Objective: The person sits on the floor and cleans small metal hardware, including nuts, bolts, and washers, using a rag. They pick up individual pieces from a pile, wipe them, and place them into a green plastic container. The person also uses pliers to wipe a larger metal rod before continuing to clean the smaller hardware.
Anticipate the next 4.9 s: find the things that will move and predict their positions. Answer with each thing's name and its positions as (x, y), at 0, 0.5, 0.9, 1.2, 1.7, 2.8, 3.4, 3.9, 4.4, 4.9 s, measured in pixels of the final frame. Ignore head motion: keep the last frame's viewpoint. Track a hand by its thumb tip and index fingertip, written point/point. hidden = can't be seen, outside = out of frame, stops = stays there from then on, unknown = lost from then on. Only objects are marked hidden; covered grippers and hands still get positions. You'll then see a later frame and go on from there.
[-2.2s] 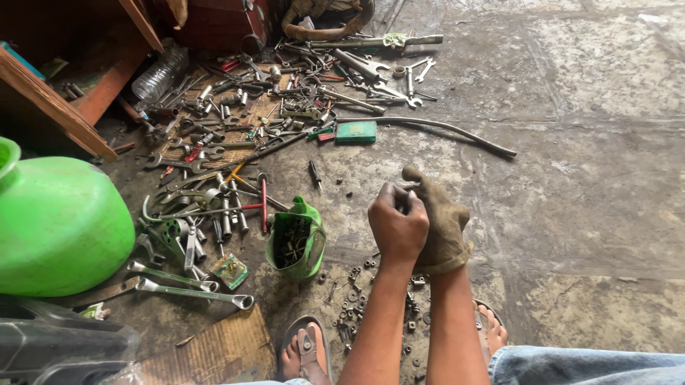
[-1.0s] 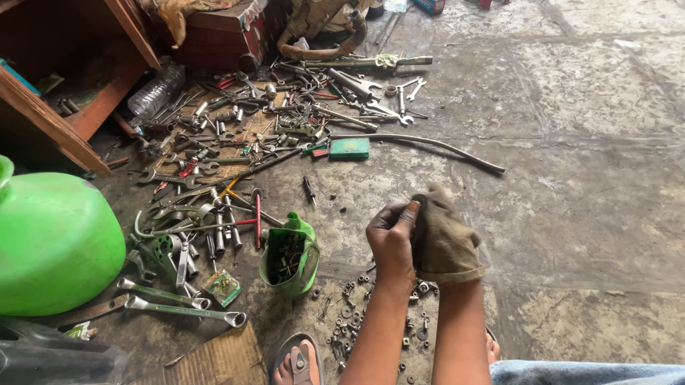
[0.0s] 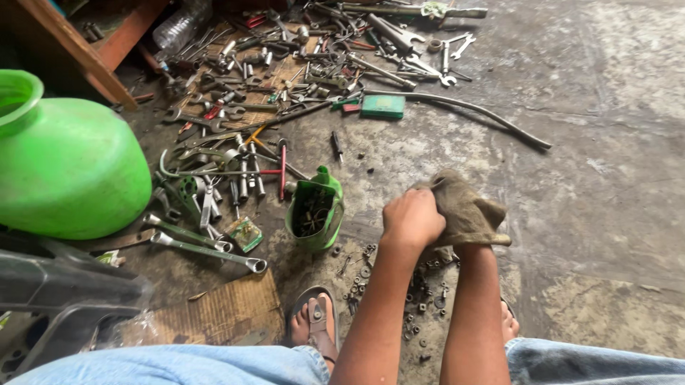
olive-brown rag: (464, 212) (462, 215) (464, 212) (459, 211) (451, 205) (450, 209) (462, 207) (501, 215) (500, 228) (496, 235)
small dark metal fastener: hidden hidden hidden (407, 176) (384, 163) (431, 174) (348, 172) hidden hidden hidden
left hand: (427, 213)/(423, 204) (421, 205)/(416, 205) (407, 192)/(405, 198) (418, 170)/(427, 176) (383, 157)/(395, 160) (427, 175)/(430, 167) (355, 170)/(355, 177) (339, 188)/(329, 183) (392, 218)/(387, 195) (380, 184)/(381, 183)
right hand: (435, 214)/(441, 191) (435, 202)/(443, 186) (441, 200)/(447, 190) (431, 201)/(435, 195) (442, 203)/(446, 192) (428, 197)/(433, 190) (472, 177)/(460, 178) (505, 187)/(496, 187) (506, 202)/(498, 203) (495, 215)/(490, 216)

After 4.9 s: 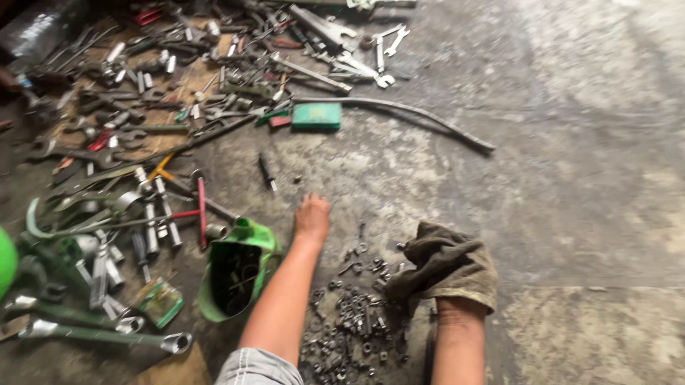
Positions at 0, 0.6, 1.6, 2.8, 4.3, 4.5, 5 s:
olive-brown rag: (449, 267) (453, 269) (474, 317) (418, 279) (411, 277) (412, 280) (415, 295)
small metal nut: hidden hidden (396, 241) (409, 253) (395, 253) (398, 259) (395, 253)
left hand: (320, 208)/(321, 206) (348, 276)/(351, 257) (397, 251)/(403, 234) (406, 266)/(408, 255) (394, 261)/(400, 254) (395, 266)/(398, 259) (390, 259)/(392, 254)
right hand: (447, 246)/(441, 245) (453, 251)/(448, 250) (451, 270)/(440, 265) (383, 273)/(388, 256) (385, 269)/(392, 255) (395, 265)/(395, 252) (380, 308)/(385, 278)

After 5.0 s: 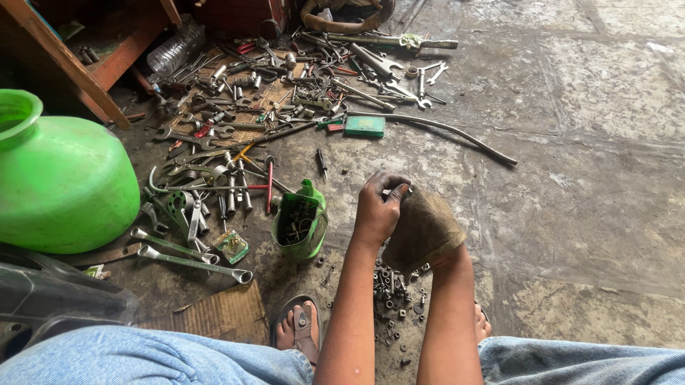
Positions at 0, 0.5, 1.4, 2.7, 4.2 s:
olive-brown rag: (424, 229) (420, 227) (456, 256) (431, 258) (431, 241)
small metal nut: (410, 190) (382, 185) hidden hidden hidden
left hand: (405, 187)/(407, 185) (378, 179)/(386, 189) (398, 227)/(394, 209) (430, 234)/(432, 225) (423, 195)/(427, 176)
right hand: (396, 236)/(402, 215) (416, 220)/(420, 215) (470, 261)/(477, 261) (415, 229)/(415, 233) (426, 195)/(418, 200)

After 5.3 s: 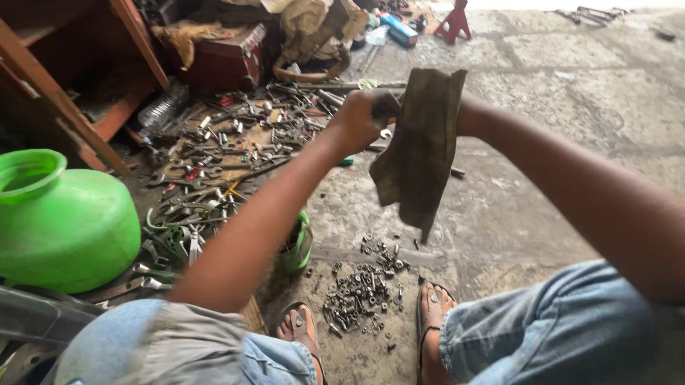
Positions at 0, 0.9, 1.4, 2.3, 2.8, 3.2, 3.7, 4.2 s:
olive-brown rag: (422, 144) (389, 134) (368, 141) (369, 129) (350, 135) (356, 158) (351, 143) (365, 161)
left hand: (389, 116)/(396, 110) (367, 125)/(374, 115) (347, 119)/(356, 113) (360, 116)/(355, 119) (332, 115)/(334, 119) (339, 118)/(337, 124) (340, 123)/(335, 151) (327, 112)/(337, 167)
right hand: (408, 122)/(404, 118) (382, 133)/(381, 118) (366, 109)/(371, 119) (361, 116)/(359, 123) (360, 114)/(351, 106) (355, 130)/(349, 117) (347, 137)/(339, 123) (358, 121)/(362, 118)

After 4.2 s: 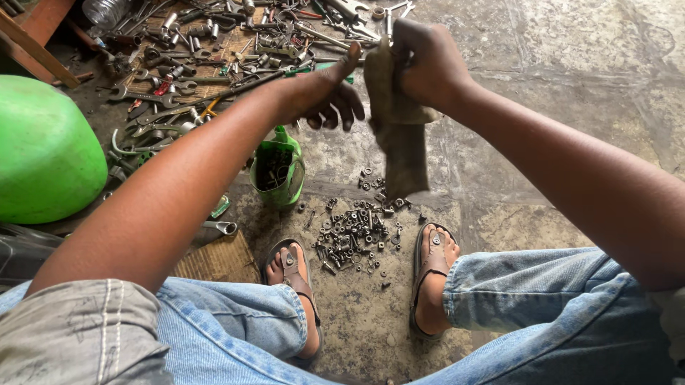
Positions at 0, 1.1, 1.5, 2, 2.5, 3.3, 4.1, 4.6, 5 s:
olive-brown rag: (394, 115) (401, 101) (395, 96) (407, 104) (406, 80) (403, 104) (383, 126) (393, 98) (402, 99)
small metal bolt: hidden hidden hidden (379, 30) (384, 40) (391, 56) (392, 49) (392, 45) hidden
left hand: (352, 43)/(358, 122) (379, 65)/(388, 58) (379, 56)/(382, 57) (373, 45)/(381, 51) (377, 42)/(392, 39) (389, 58)/(387, 56) (361, 19)/(353, 49) (383, 54)/(380, 57) (380, 61)/(404, 57)
right hand: (390, 58)/(396, 55) (391, 56)/(398, 50) (399, 50)/(400, 49) (400, 52)/(398, 50) (410, 41)/(408, 41) (403, 51)/(405, 55) (397, 67)/(386, 66) (407, 69)/(406, 59) (409, 70)/(404, 55)

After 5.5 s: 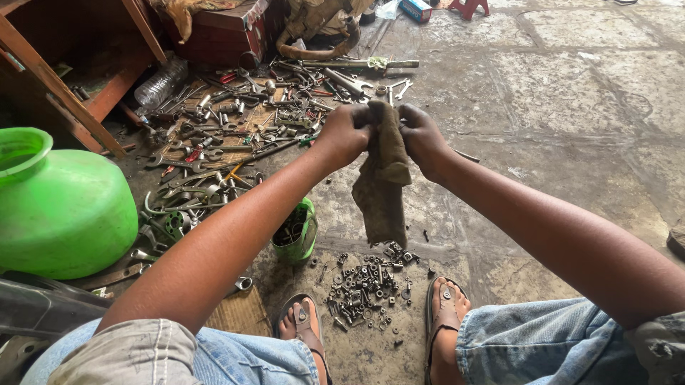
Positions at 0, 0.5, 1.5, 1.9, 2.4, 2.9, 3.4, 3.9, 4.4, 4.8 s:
olive-brown rag: (383, 171) (400, 139) (374, 188) (360, 183) (385, 192) (362, 181) (384, 108) (390, 110) (427, 145) (457, 136)
left hand: (376, 127)/(380, 124) (308, 194)/(305, 184) (368, 156)/(373, 159) (372, 152)/(370, 153) (363, 150)/(351, 147) (368, 127)/(364, 122) (366, 98)/(374, 93) (416, 133)/(420, 117) (383, 158)/(376, 162) (364, 275)/(376, 266)
right hand: (390, 124)/(386, 118) (419, 107)/(418, 108) (379, 150)/(386, 143) (385, 140)/(392, 137) (388, 145)/(405, 146) (374, 122)/(380, 105) (375, 107)/(395, 86) (385, 117)/(389, 122) (417, 112)/(419, 115) (446, 110)/(447, 112)

